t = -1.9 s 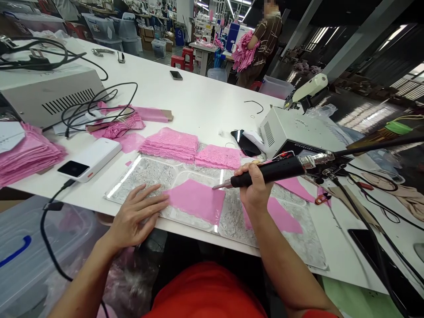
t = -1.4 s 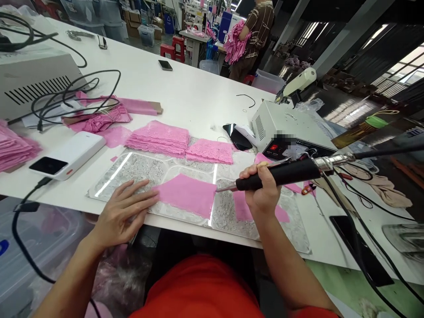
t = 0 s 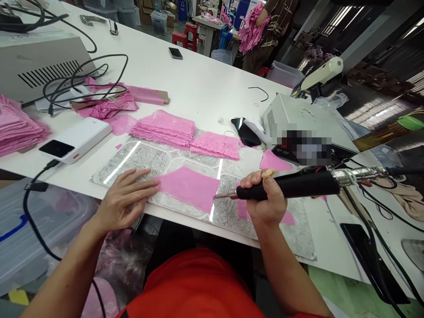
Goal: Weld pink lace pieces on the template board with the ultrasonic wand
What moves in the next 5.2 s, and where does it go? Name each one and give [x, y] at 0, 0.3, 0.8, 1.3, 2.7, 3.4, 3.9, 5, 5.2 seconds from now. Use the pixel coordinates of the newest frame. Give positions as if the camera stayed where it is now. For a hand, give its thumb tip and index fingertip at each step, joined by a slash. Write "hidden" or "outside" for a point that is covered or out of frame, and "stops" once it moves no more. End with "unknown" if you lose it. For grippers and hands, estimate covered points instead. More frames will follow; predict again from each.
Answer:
black ultrasonic welding wand: [301, 184] [300, 184] [342, 176] [333, 177] [339, 181] [340, 183] [340, 184] [390, 189] [396, 192]
left hand: [145, 199]/[161, 190] [145, 198]/[161, 190] [209, 230]/[226, 223] [252, 223]/[251, 201] [245, 234]/[251, 218] [245, 234]/[250, 219] [246, 235]/[250, 220] [256, 203]/[255, 191] [265, 206]/[264, 197]
right hand: [265, 178]/[263, 182] [262, 177]/[261, 182] [302, 166]/[299, 171] [299, 165]/[296, 168] [302, 171]/[297, 174] [304, 175]/[296, 178] [303, 179]/[295, 183] [351, 174]/[347, 178] [357, 176]/[353, 179]

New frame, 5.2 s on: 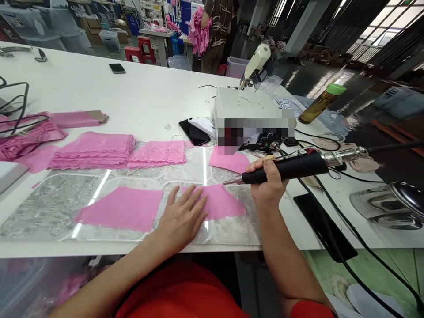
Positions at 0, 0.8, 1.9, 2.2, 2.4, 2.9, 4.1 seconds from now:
black ultrasonic welding wand: [297, 167] [298, 169] [295, 170] [294, 170] [295, 170] [284, 171] [258, 176]
left hand: [205, 210]/[208, 199] [223, 210]/[225, 196] [222, 211]/[226, 196] [222, 211]/[226, 196] [222, 211]/[226, 196] [188, 217]/[194, 202] [192, 223]/[192, 204]
right hand: [266, 160]/[270, 162] [267, 161]/[271, 164] [263, 162]/[268, 166] [262, 162]/[263, 168] [264, 162]/[265, 167] [257, 165]/[256, 168] [232, 172]/[233, 171]

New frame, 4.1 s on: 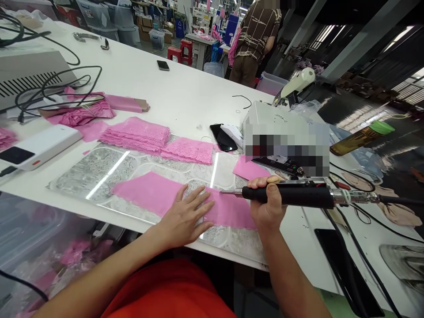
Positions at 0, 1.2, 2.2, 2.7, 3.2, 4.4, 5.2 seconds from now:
black ultrasonic welding wand: [299, 195] [360, 219] [373, 224] [376, 230] [398, 238] outside [399, 304]
pink lace fabric panel: [230, 210] [230, 210] [230, 210] [230, 210] [230, 210] [230, 210] [221, 204]
left hand: [212, 222]/[214, 204] [209, 231]/[224, 217] [208, 231]/[223, 218] [208, 231]/[222, 217] [208, 231]/[222, 216] [212, 234]/[225, 222] [232, 183]/[232, 187]
right hand: [270, 184]/[269, 184] [323, 200]/[314, 203] [331, 203]/[321, 207] [331, 210]/[322, 213] [345, 214]/[334, 219] [367, 233]/[361, 232] [347, 270]/[342, 262]

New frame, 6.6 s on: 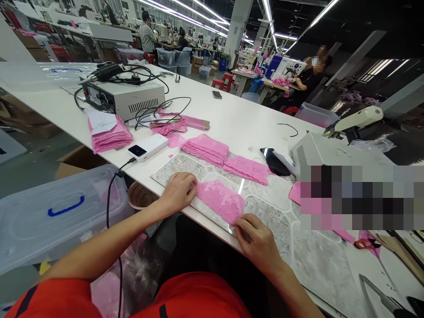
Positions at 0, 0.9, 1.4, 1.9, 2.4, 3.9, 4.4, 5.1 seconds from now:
pink lace fabric panel: [219, 201] [223, 137] [209, 142] stops
pink lace fabric panel: [221, 199] [223, 134] [209, 141] stops
left hand: [194, 186]/[198, 185] [202, 122]/[203, 127] [201, 144]/[201, 146] [234, 163]/[233, 159] [235, 160]/[233, 155] [235, 161]/[234, 155] [243, 156]/[239, 154] [243, 147]/[242, 149]
right hand: [238, 226]/[233, 226] [247, 130]/[247, 137] [245, 158]/[243, 159] [256, 174]/[254, 175] [250, 170]/[254, 172] [255, 170]/[252, 173] [255, 169]/[251, 171] [265, 173]/[262, 172]

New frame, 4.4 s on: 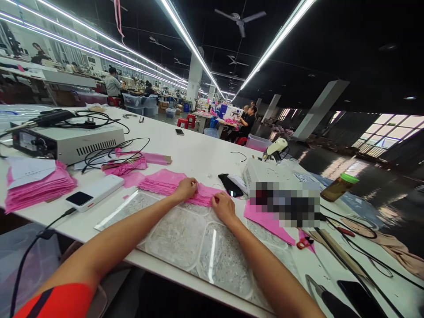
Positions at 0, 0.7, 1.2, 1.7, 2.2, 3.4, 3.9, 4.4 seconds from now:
thin pink lace piece: [205, 193] [210, 193] [197, 224] [202, 248] [198, 234] [194, 233] stops
left hand: [202, 187]/[200, 185] [201, 180]/[201, 181] [176, 210]/[180, 213] [190, 246]/[201, 246] [191, 257]/[202, 249] [184, 265]/[197, 263] stops
right hand: [214, 198]/[213, 200] [223, 200]/[222, 199] [220, 238]/[213, 235] [214, 242]/[211, 243] [199, 257]/[196, 259] [200, 256]/[198, 259] [202, 255]/[200, 260] [199, 257]/[199, 261]

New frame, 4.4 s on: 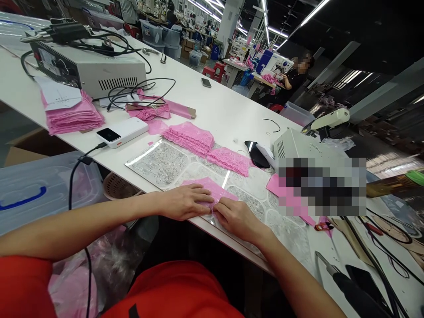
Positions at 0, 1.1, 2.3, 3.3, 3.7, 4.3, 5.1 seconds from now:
thin pink lace piece: [213, 191] [211, 190] [215, 197] [210, 196] [212, 205] [207, 208] [207, 204]
left hand: [202, 215]/[211, 215] [204, 216]/[212, 215] [208, 212]/[210, 213] [191, 180]/[200, 181] [180, 190]/[186, 189] [178, 191]/[184, 193] [182, 186]/[182, 190]
right hand: [216, 210]/[216, 213] [219, 211]/[216, 214] [228, 221]/[227, 225] [221, 231]/[219, 237] [188, 188]/[185, 189] [188, 189]/[187, 193] [187, 187]/[190, 190]

